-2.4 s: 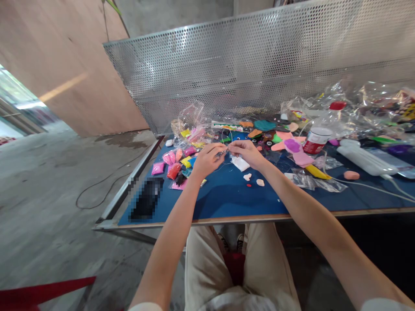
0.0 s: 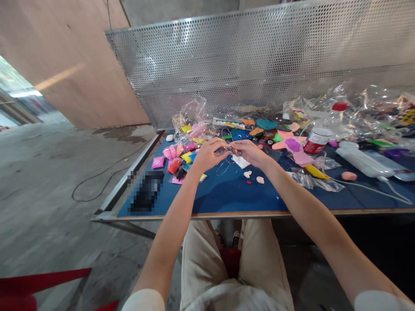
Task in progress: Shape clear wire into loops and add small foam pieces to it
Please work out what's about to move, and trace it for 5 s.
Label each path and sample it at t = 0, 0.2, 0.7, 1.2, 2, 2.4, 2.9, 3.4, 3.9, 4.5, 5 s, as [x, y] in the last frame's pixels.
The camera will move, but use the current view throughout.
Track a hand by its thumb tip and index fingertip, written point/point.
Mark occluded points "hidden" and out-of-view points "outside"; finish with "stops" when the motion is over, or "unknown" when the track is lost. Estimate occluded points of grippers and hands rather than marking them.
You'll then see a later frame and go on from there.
looped clear wire: [227, 157] [226, 156] [225, 149] [226, 149] [224, 149] [224, 157] [225, 151] [225, 149] [226, 149] [228, 154] [227, 152]
left hand: [230, 153]/[230, 148] [229, 149]/[227, 148] [229, 146]/[221, 137] [229, 148]/[222, 146] [209, 130]/[213, 138] [229, 146]/[230, 139] [227, 147]/[226, 147] [221, 142]/[221, 136] [227, 147]/[225, 145] [230, 154]/[226, 154] [228, 149]/[223, 149]
right hand: [229, 145]/[231, 151] [228, 145]/[229, 149] [228, 143]/[226, 146] [227, 143]/[226, 147] [231, 137]/[236, 143] [225, 147]/[229, 150] [231, 143]/[231, 145] [230, 140]/[230, 143] [228, 145]/[228, 147] stops

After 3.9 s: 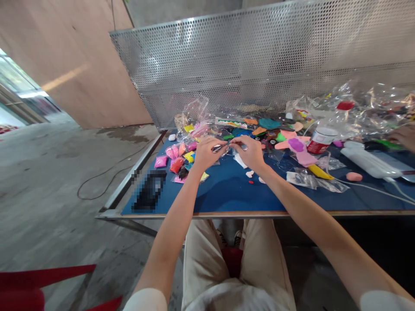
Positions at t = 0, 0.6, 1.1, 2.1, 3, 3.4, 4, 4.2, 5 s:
looped clear wire: [228, 149] [230, 154] [229, 152] [231, 154] [230, 149] [227, 155] [228, 154] [229, 155] [231, 158]
left hand: [229, 146]/[227, 145] [232, 153]/[228, 153] [230, 148]/[225, 148] [229, 150]/[229, 147] [230, 145]/[227, 147] [230, 144]/[227, 146] [211, 140]/[229, 139] [221, 148]/[232, 139] [233, 150]/[230, 147]

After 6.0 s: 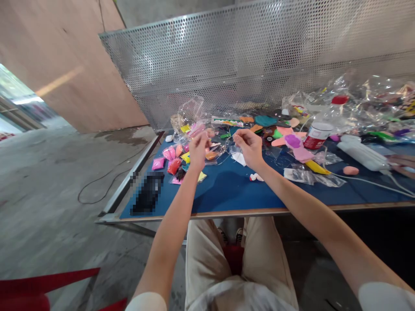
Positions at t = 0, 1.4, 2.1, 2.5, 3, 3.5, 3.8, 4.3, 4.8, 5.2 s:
left hand: [208, 133]/[214, 132] [229, 150]/[224, 149] [226, 147]/[225, 145] [228, 148]/[226, 147] [227, 147]/[226, 149] [226, 143]/[224, 140] [226, 144]/[227, 145] [217, 137]/[220, 139] [224, 144]/[223, 145] [226, 151]/[227, 152]
right hand: [233, 136]/[233, 139] [226, 144]/[227, 147] [228, 142]/[228, 144] [228, 144]/[228, 146] [228, 143]/[228, 147] [230, 143]/[229, 146] [229, 143]/[229, 146] [228, 140]/[231, 144] [227, 141]/[225, 140] [234, 135]/[230, 141]

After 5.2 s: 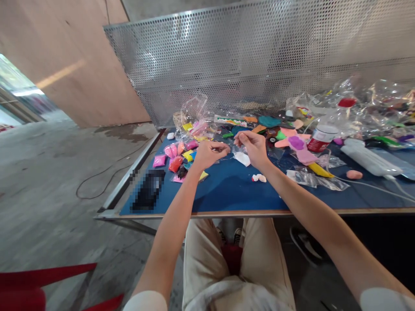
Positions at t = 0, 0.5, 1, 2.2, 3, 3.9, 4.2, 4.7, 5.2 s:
looped clear wire: [229, 150] [222, 146] [222, 146] [205, 141] [212, 141] [213, 141] [214, 142] [219, 142] [223, 148]
straight thin wire strand: hidden hidden hidden hidden hidden [258, 133] [249, 136] [235, 146] [237, 137]
left hand: [228, 150]/[229, 151] [217, 133]/[217, 135] [223, 140]/[222, 135] [189, 127]/[194, 126] [199, 128]/[203, 131] [201, 129]/[204, 131] [203, 129]/[206, 132] [210, 131]/[213, 132] [221, 143]/[223, 145]
right hand: [238, 134]/[233, 140] [232, 140]/[229, 145] [230, 142]/[231, 146] [264, 143]/[260, 140] [262, 151]/[263, 150] [254, 135]/[253, 135] [249, 143]/[250, 143] [233, 158]/[236, 161] [234, 140]/[234, 145]

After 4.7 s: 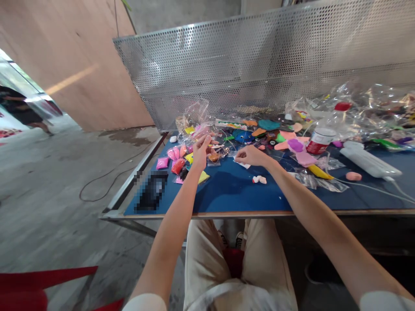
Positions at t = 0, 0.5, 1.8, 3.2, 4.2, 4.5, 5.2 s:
looped clear wire: [221, 144] [224, 150] [228, 155] [227, 157] [228, 160] [228, 161] [230, 163]
straight thin wire strand: [236, 149] [239, 140] [245, 130] [252, 114] [250, 120] stops
left hand: [212, 134]/[214, 134] [222, 145]/[225, 147] [230, 152]/[230, 151] stops
right hand: [235, 160]/[237, 163] [235, 143]/[236, 147] [230, 148]/[231, 151] stops

